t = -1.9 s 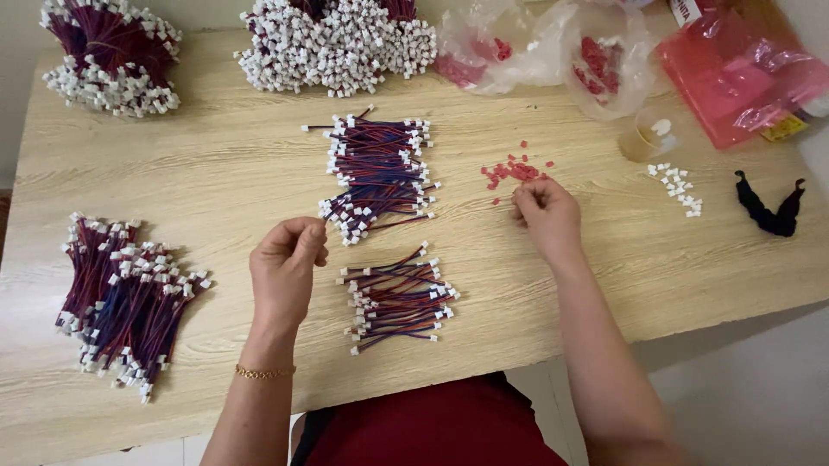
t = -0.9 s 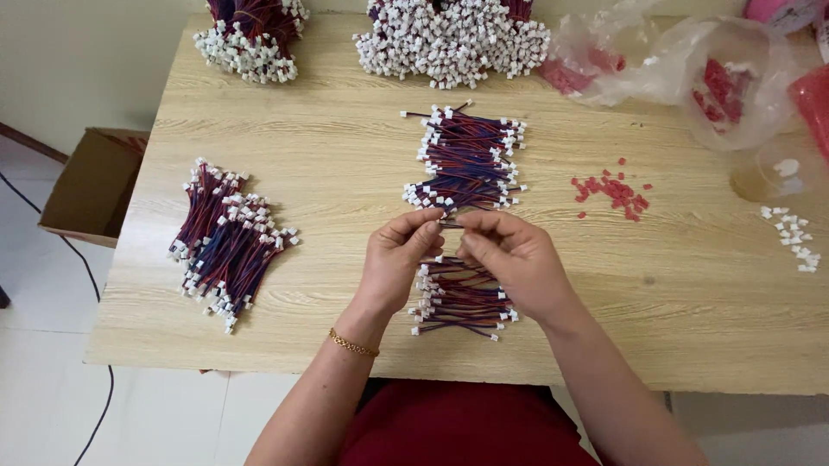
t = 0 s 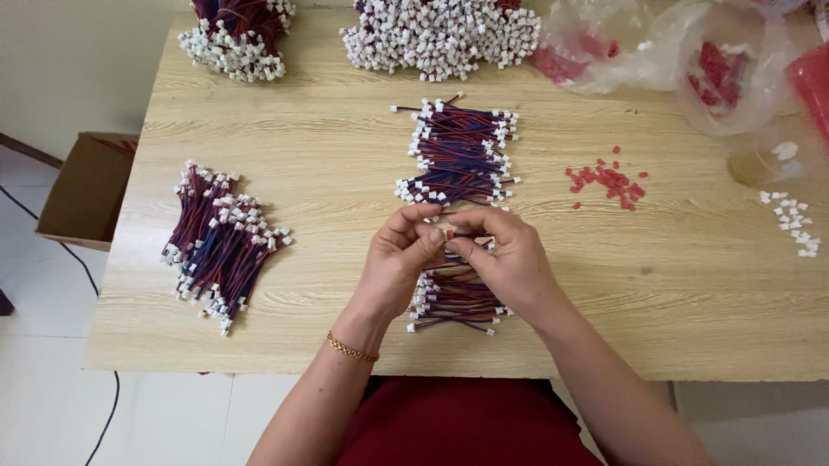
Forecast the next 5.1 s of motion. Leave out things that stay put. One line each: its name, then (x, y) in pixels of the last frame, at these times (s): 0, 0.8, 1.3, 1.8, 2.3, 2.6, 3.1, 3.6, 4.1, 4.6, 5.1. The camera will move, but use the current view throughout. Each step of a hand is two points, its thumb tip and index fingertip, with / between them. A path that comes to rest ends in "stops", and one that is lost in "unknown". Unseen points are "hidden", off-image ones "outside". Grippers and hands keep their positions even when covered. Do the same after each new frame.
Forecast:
red and blue wire with white connectors: (477, 234) (476, 256) (469, 255) hidden hidden hidden hidden hidden hidden hidden hidden
red and blue wire with white connectors: hidden hidden hidden hidden (460, 188) (440, 180) (460, 207) (474, 223) (470, 229) (470, 235) (458, 249)
small red plastic clip: (449, 234) (446, 256) hidden hidden hidden hidden hidden hidden hidden hidden hidden
small red plastic clip: hidden hidden hidden hidden hidden hidden (465, 225) (449, 227) (443, 229) (446, 237) hidden
left hand: (439, 232)/(436, 211) (446, 263)/(446, 239) (425, 202)/(424, 191) (437, 209)/(434, 200) (435, 201)/(430, 192) (405, 192)/(407, 187) (420, 208)/(421, 198) (439, 228)/(430, 207) (434, 229)/(429, 210) (436, 234)/(428, 210) (424, 243)/(426, 224)
right hand: (448, 239)/(450, 220) (449, 258)/(451, 252) (452, 256)/(442, 255) (592, 220)/(592, 210) (579, 202)/(587, 202) (572, 205)/(579, 202) (470, 228)/(470, 219) (443, 229)/(445, 219) (444, 233)/(443, 220) (449, 239)/(439, 231) (431, 253)/(430, 244)

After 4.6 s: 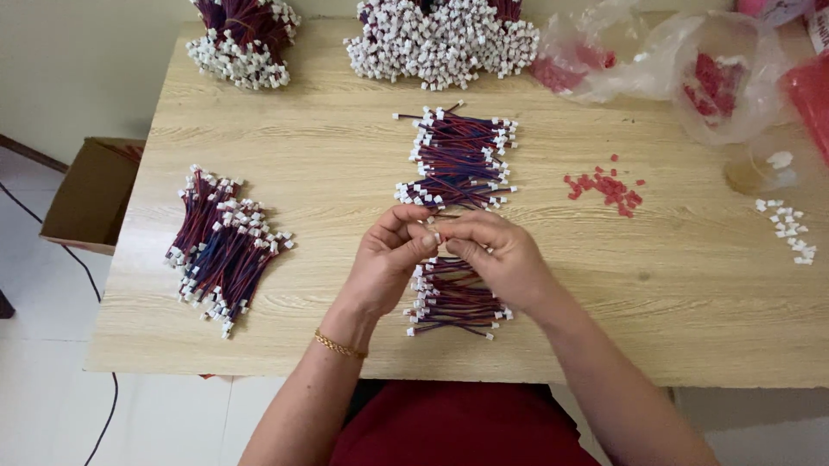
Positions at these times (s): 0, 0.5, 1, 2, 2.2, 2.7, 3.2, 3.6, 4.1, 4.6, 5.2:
red and blue wire with white connectors: (466, 238) (455, 252) hidden hidden hidden hidden hidden hidden hidden hidden hidden
red and blue wire with white connectors: hidden hidden hidden (462, 186) (474, 212) (477, 226) (482, 229) (483, 245) (470, 254) (542, 226) (487, 237)
small red plastic clip: hidden hidden hidden hidden (463, 220) (450, 227) (456, 226) (454, 246) hidden hidden hidden
left hand: (433, 237)/(426, 213) (422, 246)/(424, 228) (429, 176)/(430, 169) (426, 201)/(428, 187) (433, 217)/(435, 204) (442, 226)/(439, 210) (447, 228)/(440, 210) (451, 246)/(448, 223) (418, 212)/(422, 201) (426, 192)/(425, 184) (409, 184)/(412, 177)
right hand: (445, 241)/(436, 233) (429, 256)/(427, 247) (553, 216)/(551, 206) (521, 215)/(524, 202) (461, 233)/(464, 216) (452, 230)/(445, 221) (454, 230)/(452, 224) (457, 248)/(456, 240) (442, 258)/(439, 255) (560, 207)/(556, 195) (495, 233)/(495, 229)

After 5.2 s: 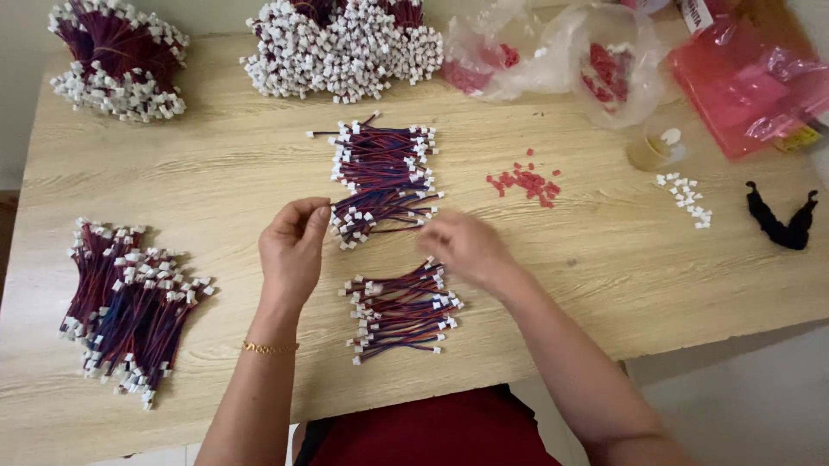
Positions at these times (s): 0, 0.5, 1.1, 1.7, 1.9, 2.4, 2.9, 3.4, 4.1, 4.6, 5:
red and blue wire with white connectors: (364, 195) (377, 216) (390, 252) (378, 276) (379, 276) (385, 295) hidden hidden hidden hidden hidden
red and blue wire with white connectors: hidden hidden hidden hidden hidden hidden hidden (373, 198) (382, 262) (386, 269) (390, 271)
small red plastic clip: hidden hidden (364, 275) (342, 299) (343, 296) hidden hidden hidden hidden hidden hidden
small red plastic clip: hidden hidden hidden hidden hidden hidden hidden hidden (369, 272) (354, 279) (357, 278)
left hand: (324, 211)/(326, 203) (338, 232)/(338, 224) (347, 261)/(340, 248) (346, 279)/(338, 260) (346, 282)/(342, 261) (360, 297)/(355, 277) (354, 219)/(352, 213) (341, 217)/(338, 206) (350, 260)/(342, 243) (356, 269)/(347, 247) (358, 271)/(350, 248)
right hand: (421, 248)/(422, 243) (480, 178)/(486, 181) (369, 284)/(364, 268) (346, 303)/(342, 297) (344, 301)/(338, 290) (356, 307)/(353, 294) (413, 255)/(405, 249) (497, 194)/(508, 194) (373, 282)/(370, 263) (352, 281)/(347, 274) (355, 284)/(354, 278)

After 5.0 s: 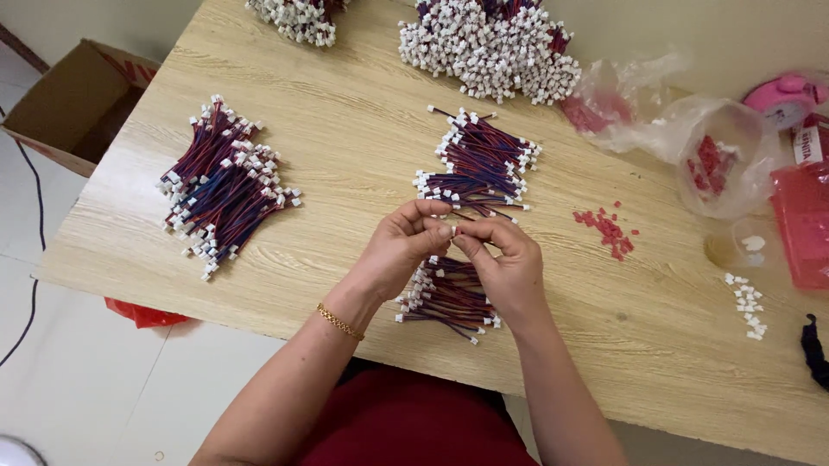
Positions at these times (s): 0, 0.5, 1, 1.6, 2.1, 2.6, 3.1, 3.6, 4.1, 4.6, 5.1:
red and blue wire with white connectors: (484, 239) (481, 257) hidden hidden hidden hidden hidden hidden hidden hidden hidden
red and blue wire with white connectors: hidden hidden hidden (465, 195) (470, 190) (477, 219) (485, 229) (484, 231) (484, 240) (476, 261) hidden
left hand: (452, 229)/(449, 208) (450, 249)/(453, 225) (449, 204)/(451, 195) (434, 203)/(432, 198) (435, 195)/(437, 181) (438, 212)/(441, 202) (451, 220)/(447, 201) (451, 221)/(449, 202) (452, 230)/(450, 208) (438, 242)/(440, 226) (450, 215)/(448, 205)
right hand: (453, 237)/(457, 230) (454, 252)/(456, 241) (487, 244)/(482, 237) (577, 218)/(585, 214) (589, 209)/(587, 206) (456, 225)/(460, 210) (457, 224)/(456, 215) (457, 229)/(464, 217) (459, 236)/(456, 224) (440, 254)/(436, 246) (583, 252)/(584, 244)

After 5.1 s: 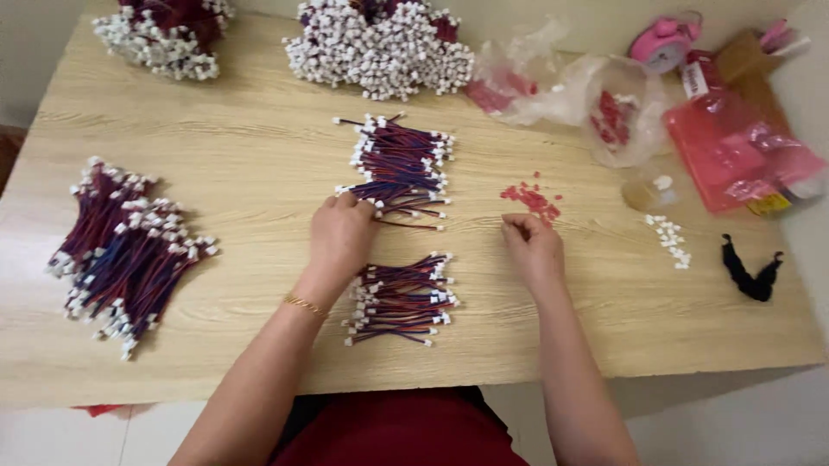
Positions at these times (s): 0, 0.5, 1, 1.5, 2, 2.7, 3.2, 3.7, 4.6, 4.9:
red and blue wire with white connectors: hidden (392, 199) (373, 203) (374, 239) (390, 240) (395, 241) (395, 246) (392, 262) hidden hidden
small red plastic clip: hidden hidden hidden hidden (383, 244) (366, 246) (364, 246) (363, 263) hidden hidden
left hand: (372, 224)/(369, 215) (365, 214)/(362, 206) (356, 234)/(351, 221) (353, 239)/(355, 230) (361, 241)/(358, 232) (358, 242)/(353, 228) (360, 244)/(360, 229) (363, 261)/(362, 238) (385, 213)/(376, 204) (365, 202)/(362, 194)
right hand: (507, 230)/(505, 222) (501, 194)/(503, 195) (500, 190)/(502, 180) (482, 175)/(490, 176) (386, 243)/(381, 237) (366, 248)/(368, 237) (360, 251)/(358, 238) (364, 266)/(363, 255) (518, 220)/(523, 210) (507, 197)/(512, 198)

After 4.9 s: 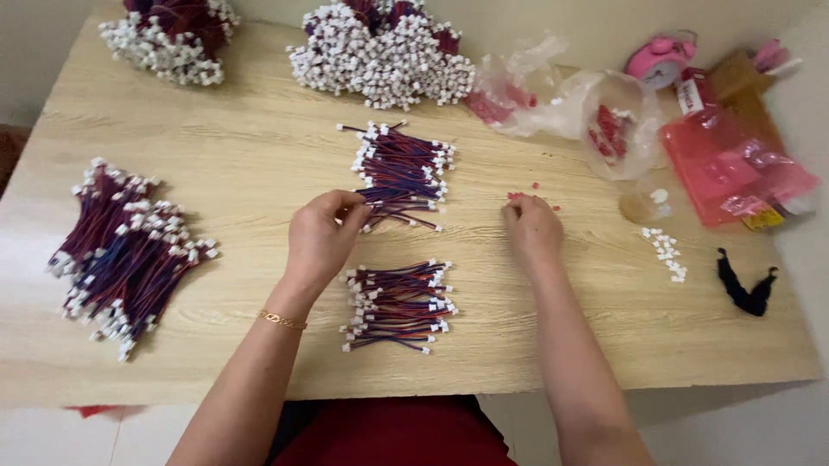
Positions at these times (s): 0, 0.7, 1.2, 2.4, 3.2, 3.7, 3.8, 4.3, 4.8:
red and blue wire with white connectors: (396, 202) (374, 250) (395, 241) (401, 250) (403, 257) (405, 269) (403, 272) hidden hidden
left hand: (365, 210)/(362, 202) (338, 242)/(340, 238) (356, 248)/(353, 234) (364, 249)/(359, 231) (369, 252)/(365, 232) (379, 271)/(378, 250) (376, 271)/(378, 251) (388, 211)/(386, 200) (381, 211)/(380, 202)
right hand: (506, 208)/(511, 208) (357, 259)/(358, 251) (362, 254)/(364, 239) (363, 257)/(367, 246) (368, 255)/(366, 248) (379, 273)/(377, 266) (377, 274)/(377, 265) (441, 243)/(436, 238) (514, 230)/(515, 219)

